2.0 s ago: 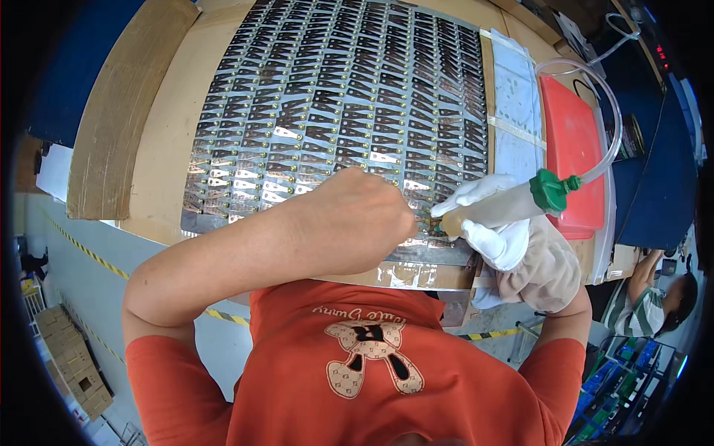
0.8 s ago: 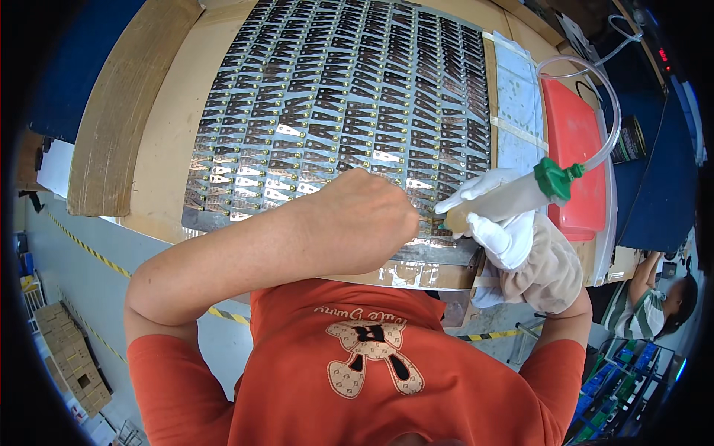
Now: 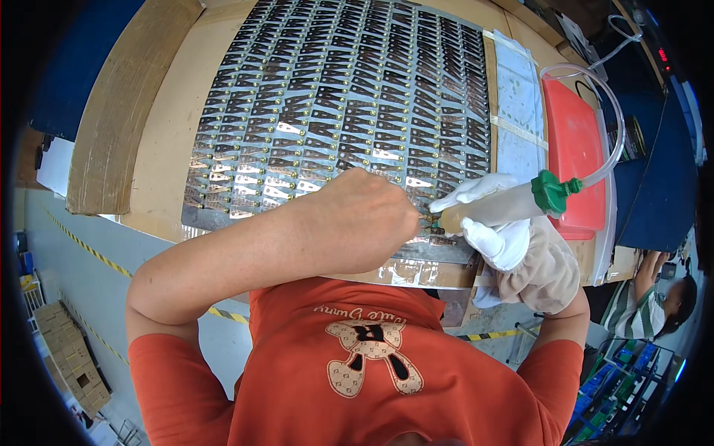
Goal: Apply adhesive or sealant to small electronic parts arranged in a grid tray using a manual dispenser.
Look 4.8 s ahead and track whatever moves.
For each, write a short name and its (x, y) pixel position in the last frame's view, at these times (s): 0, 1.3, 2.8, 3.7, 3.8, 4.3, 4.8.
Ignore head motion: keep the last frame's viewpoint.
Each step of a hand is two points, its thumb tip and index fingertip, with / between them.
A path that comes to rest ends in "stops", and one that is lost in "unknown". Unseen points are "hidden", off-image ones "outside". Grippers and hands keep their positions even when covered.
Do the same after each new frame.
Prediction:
glue syringe with green cap and hose: (505, 206) (513, 195) (507, 220) stops
left hand: (389, 231)/(403, 226) (383, 234)/(375, 232) (387, 246)/(400, 236) stops
right hand: (458, 225)/(460, 199) (469, 216)/(471, 188) (460, 241)/(459, 214) (458, 241)/(453, 218) (457, 245)/(448, 226) (459, 238)/(459, 210) (459, 245)/(462, 217)

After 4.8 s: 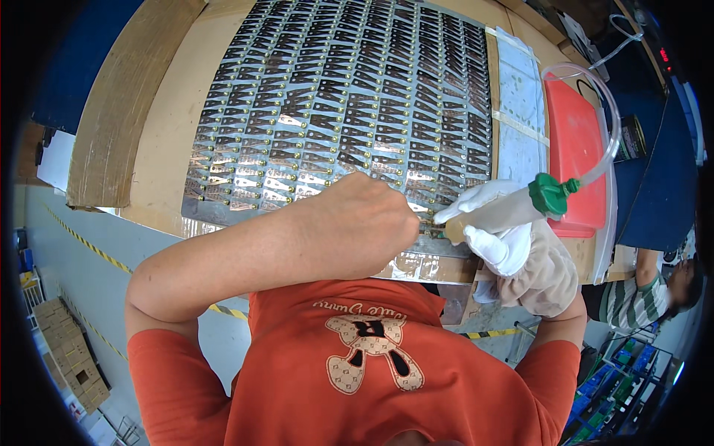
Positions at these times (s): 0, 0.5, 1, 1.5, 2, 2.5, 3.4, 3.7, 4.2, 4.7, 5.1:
glue syringe with green cap and hose: (507, 211) (518, 193) (526, 229) (529, 218) (525, 219) (528, 217) (532, 209) (527, 206) (527, 206) (534, 192) (527, 194)
left hand: (390, 240)/(399, 231) (380, 240)/(376, 236) (392, 251)/(386, 245) (419, 245)/(426, 236) (421, 246)/(425, 238) (422, 246)/(424, 240) (420, 246)/(433, 235) (420, 240)/(442, 224) (420, 241)/(436, 228) (420, 238)/(437, 226) (422, 232)/(428, 222)
right hand: (461, 237)/(464, 210) (482, 215)/(480, 188) (488, 253)/(486, 228) (488, 234)/(481, 213) (481, 239)/(486, 216) (484, 235)/(488, 210) (493, 225)/(496, 199) (486, 223)/(491, 200) (485, 224)/(480, 207) (495, 216)/(493, 188) (487, 212)/(485, 189)

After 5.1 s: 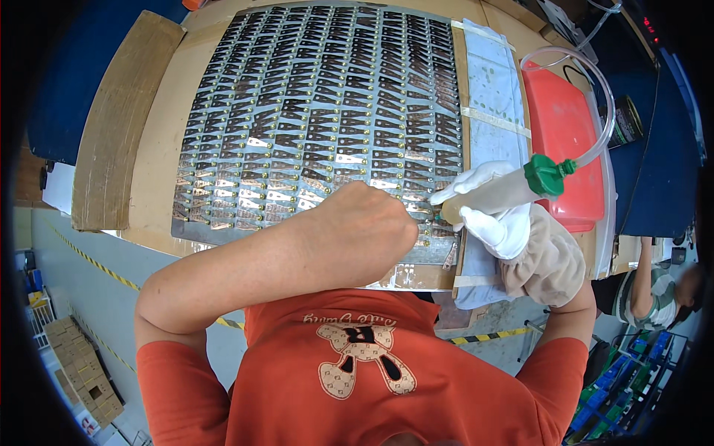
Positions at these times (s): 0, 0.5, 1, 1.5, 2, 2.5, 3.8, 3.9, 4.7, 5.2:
glue syringe with green cap and hose: (501, 193) (500, 193) (501, 190) (504, 178) (499, 180) (501, 177) (499, 167) (500, 168) (503, 166) (504, 160)
left hand: (388, 240)/(396, 230) (389, 238)/(391, 232) (390, 239)/(390, 232) (387, 231)/(400, 220) (395, 225)/(403, 215) (393, 225)/(405, 213) (390, 213)/(402, 203) stops
right hand: (458, 215)/(454, 191) (456, 215)/(462, 188) (459, 215)/(464, 186) (464, 203)/(467, 172) (457, 202)/(461, 178) (459, 202)/(465, 175) (457, 190)/(459, 169) stops

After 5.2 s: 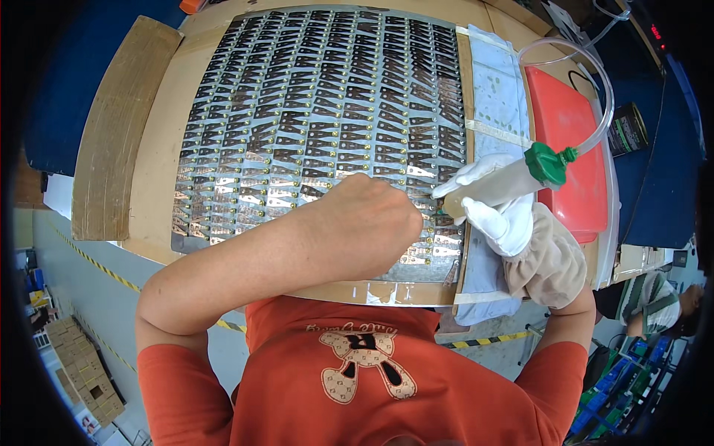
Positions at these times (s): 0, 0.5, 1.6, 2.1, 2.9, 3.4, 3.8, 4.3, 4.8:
glue syringe with green cap and hose: (511, 178) (512, 172) (506, 173) (503, 175) (506, 178) (512, 162) (504, 163) stops
left hand: (393, 231)/(406, 219) (391, 230)/(404, 218) (399, 222)/(407, 212) (399, 221)/(404, 212) (397, 222)/(408, 212) (394, 221)/(406, 209) (393, 213)/(409, 196) stops

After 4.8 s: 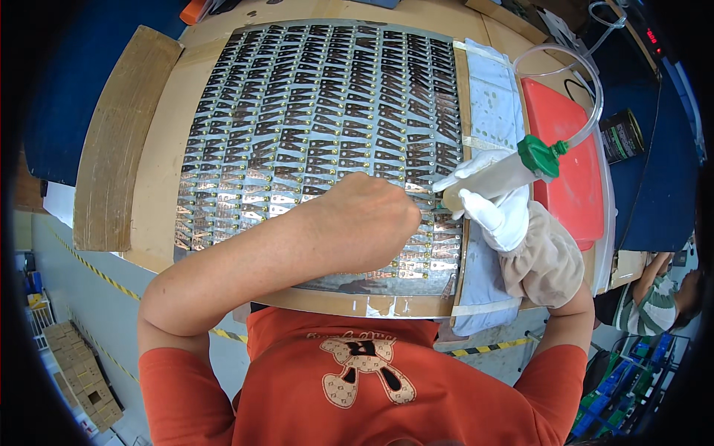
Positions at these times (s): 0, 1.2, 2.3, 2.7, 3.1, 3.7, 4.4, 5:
glue syringe with green cap and hose: (498, 177) (497, 168) (494, 165) (495, 165) (498, 155) stops
left hand: (392, 228)/(406, 214) (391, 220)/(404, 205) (390, 219)/(409, 201) (390, 218)/(408, 202) (390, 219)/(404, 204) (392, 210)/(405, 195) stops
right hand: (459, 200)/(466, 171) (460, 188)/(463, 162) (458, 186)/(462, 160) (459, 187)/(464, 160) (461, 173)/(466, 147) (461, 176)/(466, 153) stops

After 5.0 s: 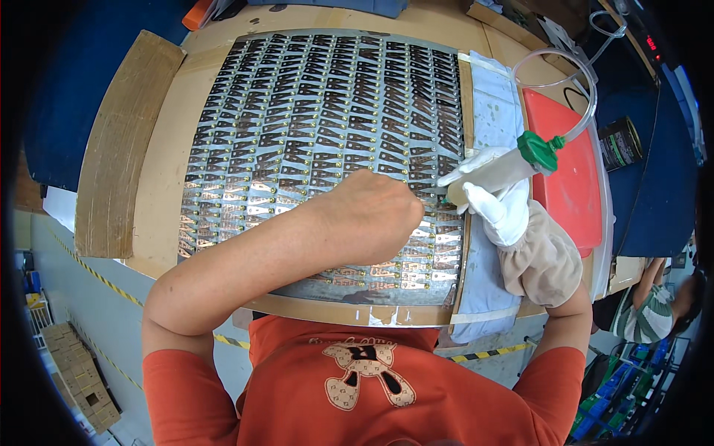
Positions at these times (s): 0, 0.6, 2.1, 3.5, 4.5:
glue syringe with green cap and hose: (499, 173) (495, 163) (496, 163) (495, 152) (494, 145)
left hand: (395, 222)/(407, 207) (394, 213)/(407, 198) (395, 211)/(408, 196) (395, 205)/(405, 191) (396, 195)/(407, 179)
right hand: (464, 190)/(467, 167) (462, 177)/(467, 153) (461, 178)/(464, 154) (461, 164)/(464, 147) (461, 158)/(467, 139)

